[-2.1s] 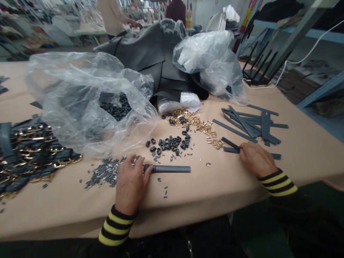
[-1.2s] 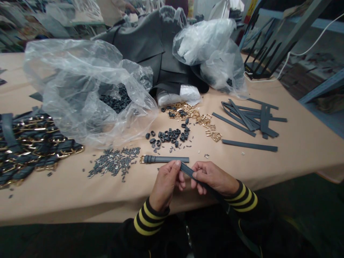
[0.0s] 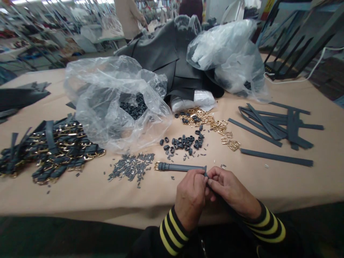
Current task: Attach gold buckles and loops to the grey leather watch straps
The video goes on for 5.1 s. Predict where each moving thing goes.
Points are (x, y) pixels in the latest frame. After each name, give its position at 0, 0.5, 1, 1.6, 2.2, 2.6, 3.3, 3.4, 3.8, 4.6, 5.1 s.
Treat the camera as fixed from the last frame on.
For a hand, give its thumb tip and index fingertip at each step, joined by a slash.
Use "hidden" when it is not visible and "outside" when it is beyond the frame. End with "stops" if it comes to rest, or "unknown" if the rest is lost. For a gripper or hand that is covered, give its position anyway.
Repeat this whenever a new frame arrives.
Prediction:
grey leather watch strap: (216, 190) (216, 177) (214, 178) (223, 185) (222, 188) (217, 184) (219, 181) (220, 180) (244, 167) (246, 171) (229, 176)
small dark grey keeper loop: hidden hidden (188, 156) (204, 172) (208, 171) (205, 175) hidden hidden hidden hidden hidden
gold buckle: hidden hidden hidden hidden hidden hidden hidden hidden hidden (232, 154) (214, 170)
left hand: (207, 182)/(210, 185) (174, 150)/(173, 151) (188, 155)/(186, 157) (205, 176)/(205, 173) (206, 178)/(206, 168) (205, 173)/(206, 173) (203, 168)/(203, 175) (201, 163)/(203, 169) (224, 144)/(226, 144) (233, 151)/(233, 153) (215, 172)/(215, 170)
right hand: (204, 180)/(207, 182) (208, 168)/(208, 173) (205, 169)/(206, 179) (212, 179)/(217, 189) (212, 176)/(211, 187) (208, 179)/(209, 190) (208, 180)/(207, 183) (210, 177)/(208, 180) (235, 154)/(233, 158) (232, 160)/(229, 158) (222, 165)/(217, 165)

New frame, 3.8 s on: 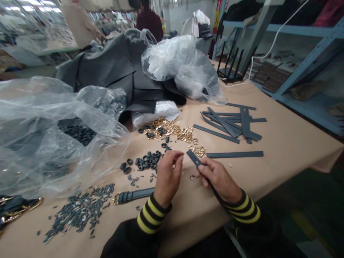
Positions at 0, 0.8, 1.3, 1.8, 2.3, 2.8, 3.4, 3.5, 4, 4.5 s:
grey leather watch strap: (207, 178) (210, 182) (193, 195) (186, 222) (185, 211) (185, 217) (182, 210) (181, 209) (182, 212) (181, 214)
gold buckle: hidden (192, 170) (173, 195) (161, 204) (175, 209) (176, 225) (173, 215) (172, 214) (172, 214) (175, 211)
left hand: (185, 159)/(188, 158) (193, 166)/(194, 167) (174, 198)/(175, 195) (159, 201)/(161, 204) (175, 207)/(169, 205) (178, 215)/(176, 215) (167, 206)/(171, 207) (167, 206)/(171, 208) (162, 211)/(168, 208) (171, 214)/(166, 211)
right hand: (198, 167)/(198, 171) (194, 174)/(194, 172) (184, 185)/(180, 184) (181, 218)/(176, 221) (180, 209)/(178, 201) (179, 227)/(172, 227) (177, 211)/(172, 214) (177, 211)/(173, 213) (176, 212)/(176, 211) (176, 216)/(176, 203)

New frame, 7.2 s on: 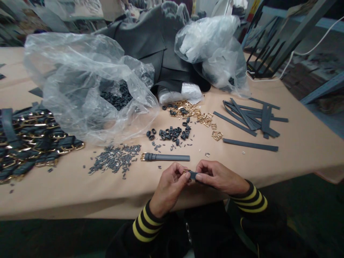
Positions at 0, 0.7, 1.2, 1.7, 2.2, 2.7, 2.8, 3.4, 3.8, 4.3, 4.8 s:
grey leather watch strap: (205, 178) (192, 173) (176, 162) (171, 158) (170, 158) (181, 152) (183, 153) (193, 159) (195, 161) (197, 162) (199, 179)
small dark grey keeper loop: (193, 176) (182, 175) (170, 163) hidden hidden hidden hidden hidden hidden hidden (194, 178)
gold buckle: (187, 173) (171, 172) (153, 166) (154, 164) (153, 162) (161, 166) (164, 168) (172, 172) (173, 172) (174, 173) (174, 176)
small dark grey keeper loop: hidden hidden hidden hidden hidden (176, 160) (178, 160) (184, 167) (183, 172) (182, 171) (181, 176)
left hand: (190, 173)/(185, 176) (180, 172)/(177, 174) (163, 163)/(161, 168) (164, 159)/(162, 164) (163, 159)/(161, 162) (170, 162)/(170, 166) (174, 164)/(173, 167) (182, 169)/(182, 173) (179, 167)/(182, 173) (187, 174)/(185, 171) (186, 176)/(183, 178)
right hand: (197, 178)/(200, 178) (183, 183)/(184, 175) (168, 154)/(166, 154) (152, 139)/(150, 136) (150, 140)/(151, 139) (177, 163)/(181, 166) (178, 163)/(182, 166) (184, 172)/(186, 165) (185, 173)/(183, 170) (187, 170)/(184, 173) (197, 182)/(199, 191)

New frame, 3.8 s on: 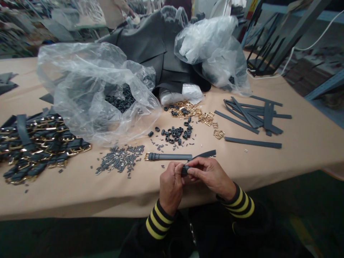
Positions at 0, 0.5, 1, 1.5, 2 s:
grey leather watch strap: (197, 159) (199, 161) (201, 177) (199, 177) (197, 178)
left hand: (181, 165)/(184, 172) (189, 172)/(187, 169) (189, 174)/(186, 177) (190, 174)/(187, 178) (188, 175)/(189, 181)
right hand: (187, 172)/(186, 169) (189, 168)/(186, 172) (200, 179)/(202, 189) (194, 179)/(198, 186) (193, 179)/(197, 191)

